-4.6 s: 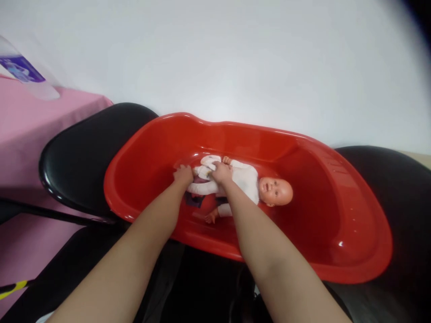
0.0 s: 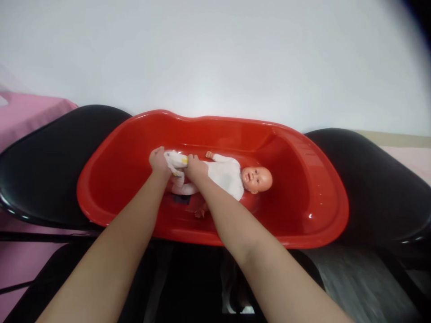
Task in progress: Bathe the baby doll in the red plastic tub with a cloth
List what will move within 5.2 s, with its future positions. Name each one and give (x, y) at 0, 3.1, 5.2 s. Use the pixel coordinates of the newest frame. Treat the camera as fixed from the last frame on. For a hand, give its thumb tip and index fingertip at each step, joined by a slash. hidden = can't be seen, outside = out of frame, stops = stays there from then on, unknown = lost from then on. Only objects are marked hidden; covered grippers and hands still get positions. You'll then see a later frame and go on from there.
left hand: (163, 147)/(165, 149) (179, 157)/(176, 156) unknown
right hand: (185, 165)/(189, 161) (184, 169)/(188, 164) (201, 161)/(199, 160)

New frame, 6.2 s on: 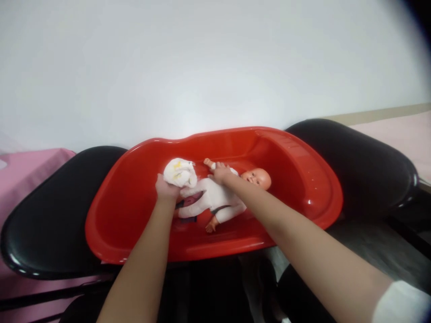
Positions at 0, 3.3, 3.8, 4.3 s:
white patterned washcloth: (180, 172) (213, 176) (210, 178) (207, 176)
baby doll with white body: (221, 193) (227, 201) stops
left hand: (160, 172)/(174, 162) (216, 173)/(214, 172) (217, 173)/(213, 170) (208, 168)/(207, 168)
right hand: (208, 175)/(210, 170) (216, 188)/(216, 184) (217, 189)/(214, 183) (215, 189)/(212, 184)

